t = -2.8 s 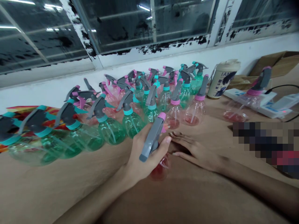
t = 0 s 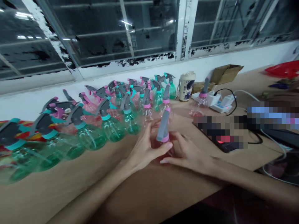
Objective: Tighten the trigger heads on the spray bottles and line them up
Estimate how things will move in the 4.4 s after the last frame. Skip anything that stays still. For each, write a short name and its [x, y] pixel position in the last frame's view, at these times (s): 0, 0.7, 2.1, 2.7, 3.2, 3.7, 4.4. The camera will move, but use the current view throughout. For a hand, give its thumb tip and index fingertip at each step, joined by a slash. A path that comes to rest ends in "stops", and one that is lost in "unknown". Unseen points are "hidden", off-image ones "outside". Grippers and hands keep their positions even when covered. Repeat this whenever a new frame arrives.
pink spray bottle: [164, 139] [186, 108] [181, 107] stops
pink spray bottle: [201, 102] [201, 102] hidden [190, 113] [121, 160] [118, 163] [115, 163]
left hand: [169, 145]/[162, 123] [159, 154]/[160, 143] [158, 154]/[160, 142] [152, 150]/[153, 140] [121, 164]/[115, 135] [116, 151]/[117, 141] [118, 147]/[120, 147]
right hand: [164, 162]/[165, 138] [186, 115]/[188, 104] unknown

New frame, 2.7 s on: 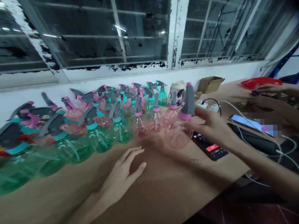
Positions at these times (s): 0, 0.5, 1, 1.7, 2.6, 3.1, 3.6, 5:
pink spray bottle: [181, 124] [108, 179] [104, 182] [100, 184] [100, 183] [100, 183] [101, 183] hidden
left hand: [143, 163]/[145, 151] [107, 185]/[102, 149] [102, 168]/[105, 156] [105, 164]/[107, 163] unknown
right hand: [181, 124]/[181, 116] [101, 189]/[106, 175] [107, 212]/[108, 169] [136, 168]/[132, 153] [136, 170]/[131, 152] stops

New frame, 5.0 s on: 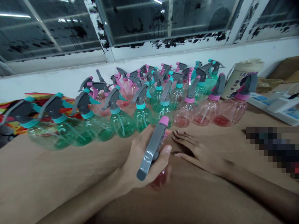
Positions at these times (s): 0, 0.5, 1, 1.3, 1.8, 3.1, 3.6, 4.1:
pink spray bottle: hidden [158, 163] [158, 163] [157, 163] [157, 161] hidden [163, 161] [217, 172]
right hand: [179, 155]/[173, 137] [179, 155]/[173, 137] [178, 155]/[173, 137] [178, 155]/[173, 136] [179, 155]/[173, 136] [179, 156]/[173, 135] [174, 191]/[166, 147] [192, 195]/[190, 156]

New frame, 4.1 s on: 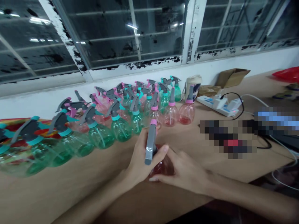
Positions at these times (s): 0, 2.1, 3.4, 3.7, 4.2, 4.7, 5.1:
pink spray bottle: [157, 156] [202, 108] stops
green spray bottle: [12, 157] [12, 157] hidden [60, 195] [145, 158] [148, 147] [145, 145]
left hand: [165, 145]/[159, 129] [78, 175]/[80, 170] unknown
right hand: [153, 180]/[154, 153] [156, 153]/[155, 139] [78, 219]/[83, 192] [76, 209]/[87, 158] [134, 148]/[132, 136] [145, 139]/[134, 132] [136, 137]/[134, 131]

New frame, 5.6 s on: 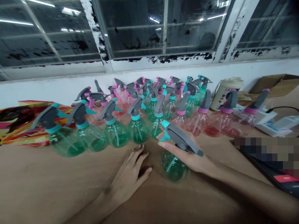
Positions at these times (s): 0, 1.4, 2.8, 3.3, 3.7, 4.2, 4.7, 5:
right hand: [161, 144]/[161, 140] [163, 144]/[158, 135] [165, 150]/[158, 140] [163, 149]/[160, 144] [163, 148]/[160, 140] [163, 148]/[161, 139] [164, 148]/[162, 147] [163, 150]/[159, 138]

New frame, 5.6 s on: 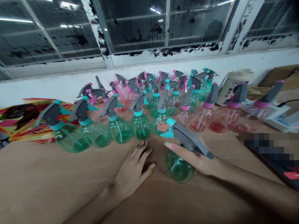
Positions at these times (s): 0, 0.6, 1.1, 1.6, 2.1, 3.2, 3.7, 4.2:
green spray bottle: [180, 157] [181, 158] [182, 159] [153, 177] [30, 218] [25, 155] [41, 144] [41, 144]
green spray bottle: [65, 133] [65, 133] [65, 133] [65, 133] [65, 133] [54, 173] [91, 188] [136, 186]
left hand: [153, 165]/[152, 149] [153, 164]/[152, 150] [153, 165]/[152, 150] [164, 204]/[151, 155] [71, 216]/[66, 185] [38, 164]/[34, 150] [46, 163]/[29, 151] [137, 214]/[132, 164]
right hand: [168, 144]/[169, 141] [168, 145]/[166, 143] [168, 147]/[163, 134] [139, 166]/[135, 147] outside/[44, 169] [30, 186]/[56, 165] [75, 210]/[90, 178] [138, 211]/[128, 173]

